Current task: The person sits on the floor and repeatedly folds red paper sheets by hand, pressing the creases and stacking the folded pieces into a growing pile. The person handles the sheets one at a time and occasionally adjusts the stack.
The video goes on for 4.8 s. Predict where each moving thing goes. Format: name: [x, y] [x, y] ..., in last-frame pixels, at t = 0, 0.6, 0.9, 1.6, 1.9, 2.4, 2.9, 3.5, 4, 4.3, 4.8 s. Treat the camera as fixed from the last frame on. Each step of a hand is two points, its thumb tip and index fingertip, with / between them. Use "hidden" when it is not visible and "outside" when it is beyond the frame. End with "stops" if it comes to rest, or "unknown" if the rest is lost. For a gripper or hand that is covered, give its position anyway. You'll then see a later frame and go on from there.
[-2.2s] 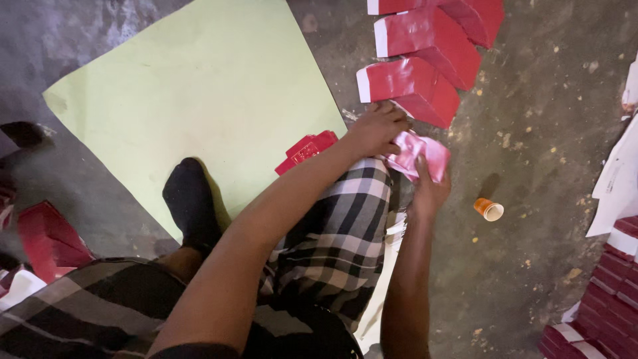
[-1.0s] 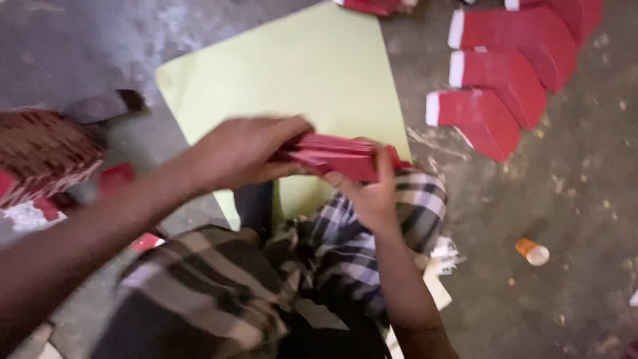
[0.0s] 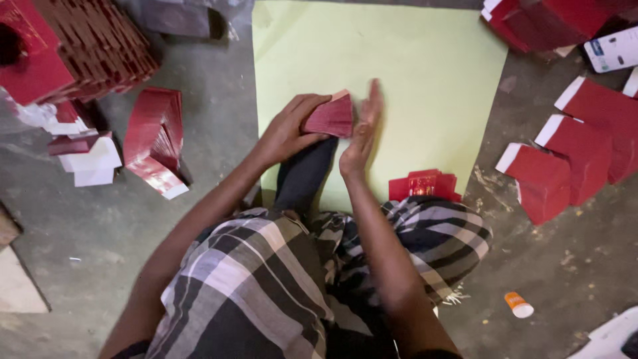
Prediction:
stack of red paper sheets with white tabs: [331, 117] [343, 152] [346, 147] [341, 112] [327, 118] [328, 125] [319, 112] [340, 117] [340, 113] [333, 116] [337, 123]
left hand: [324, 141]/[326, 97] [337, 152]/[351, 141] [338, 153]/[352, 143] [324, 136]/[337, 98] [307, 133]/[310, 102] [323, 139]/[321, 105] [293, 164]/[296, 138] [323, 127]/[329, 100] [324, 124]/[324, 103] [321, 137]/[326, 100] [326, 113]/[328, 108]
right hand: [357, 125]/[371, 84] [346, 144]/[383, 104] [357, 144]/[389, 113] [411, 153]/[412, 141] [395, 133]/[415, 102] [317, 140]/[362, 97] [339, 128]/[341, 103] [347, 137]/[364, 96] [343, 145]/[376, 105] [330, 149]/[362, 108] [337, 134]/[374, 106]

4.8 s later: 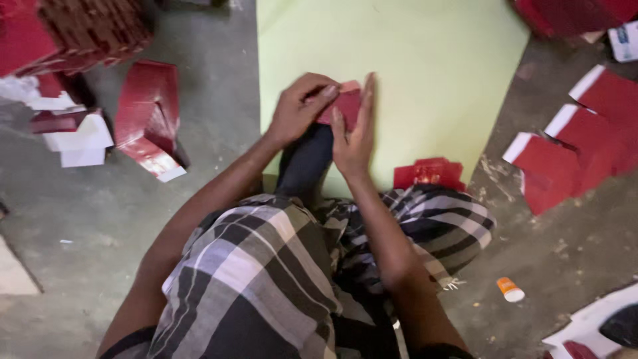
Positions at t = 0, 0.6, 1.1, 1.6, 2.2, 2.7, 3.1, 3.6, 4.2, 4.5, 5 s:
stack of red paper sheets with white tabs: [341, 106] [341, 104] [333, 108] [356, 122] [367, 134] [356, 129] [345, 92] [337, 102] stops
left hand: [330, 95]/[332, 89] [325, 91]/[329, 92] [328, 126]/[326, 91] [360, 138]/[354, 116] [347, 146]/[361, 136] [342, 136]/[350, 127] [328, 120]/[333, 77] [322, 85]/[326, 82] [320, 84]/[325, 85] [318, 90]/[322, 87] [328, 105]/[328, 78]
right hand: [342, 118]/[381, 88] [366, 128]/[374, 81] [379, 101]/[357, 56] [399, 82]/[375, 94] [373, 136]/[436, 97] [393, 128]/[422, 100] [340, 131]/[372, 95] [350, 127]/[372, 79] [352, 112]/[381, 78] [380, 112]/[409, 77] [337, 145]/[355, 113]

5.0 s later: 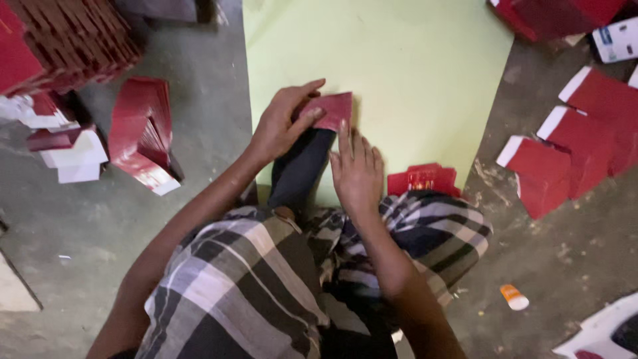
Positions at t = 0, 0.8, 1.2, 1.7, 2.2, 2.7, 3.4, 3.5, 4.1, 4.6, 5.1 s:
stack of red paper sheets with white tabs: [329, 111] [333, 106] [332, 112] [332, 105] [335, 104] [333, 112] [323, 112] [333, 114] [344, 106] [326, 83] [332, 115]
left hand: [320, 114]/[319, 88] [332, 110]/[328, 84] [317, 108]/[318, 93] [325, 118]/[324, 80] [333, 127]/[329, 81] [324, 115]/[327, 94] [313, 97]/[317, 96] [314, 98]/[319, 97] [337, 122]/[322, 105] [317, 101]/[314, 72] [314, 91]/[323, 99]
right hand: [331, 153]/[348, 121] [337, 141]/[340, 119] [336, 121]/[365, 85] [331, 157]/[343, 124] [339, 143]/[346, 124] [322, 151]/[345, 120] [317, 135]/[341, 89] [375, 105]/[377, 60] [390, 84]/[350, 92] [346, 154]/[373, 110] [345, 132]/[360, 89]

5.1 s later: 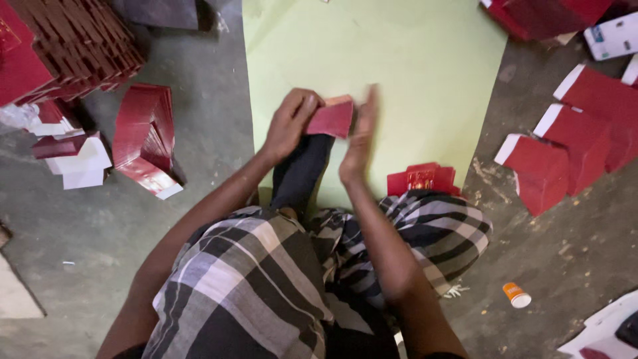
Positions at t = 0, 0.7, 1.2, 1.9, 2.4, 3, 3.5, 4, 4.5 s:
stack of red paper sheets with white tabs: [331, 118] [330, 116] [331, 117] [325, 116] [346, 102] [414, 118] [442, 176] [520, 217] [474, 222]
left hand: [313, 95]/[322, 102] [314, 99]/[320, 99] [312, 98]/[319, 100] [314, 127]/[316, 95] [339, 110]/[332, 95] [407, 136]/[399, 103] [434, 192]/[418, 166] [501, 213]/[513, 187] [474, 230]/[479, 206]
right hand: [344, 134]/[358, 91] [350, 126]/[367, 88] [362, 129]/[363, 88] [368, 100]/[326, 83] [370, 99]/[364, 92] [454, 145]/[454, 114] [492, 200]/[479, 132] [516, 226]/[589, 229] [475, 223]/[497, 221]

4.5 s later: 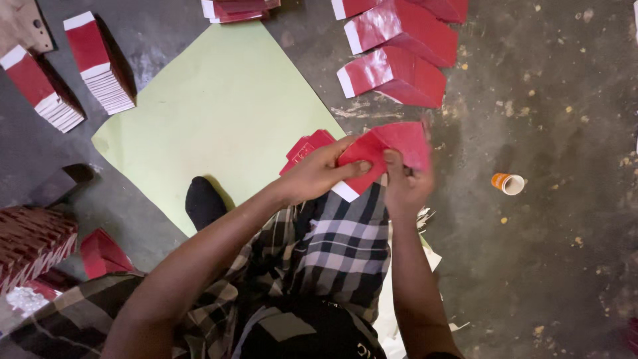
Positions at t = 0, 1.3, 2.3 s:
stack of red paper sheets with white tabs: [384, 155] [397, 126] [399, 125]
left hand: [368, 163]/[375, 139] [385, 130]/[395, 112] [375, 132]/[388, 108]
right hand: [392, 153]/[413, 136] [392, 123]/[402, 124] [398, 128]/[405, 128]

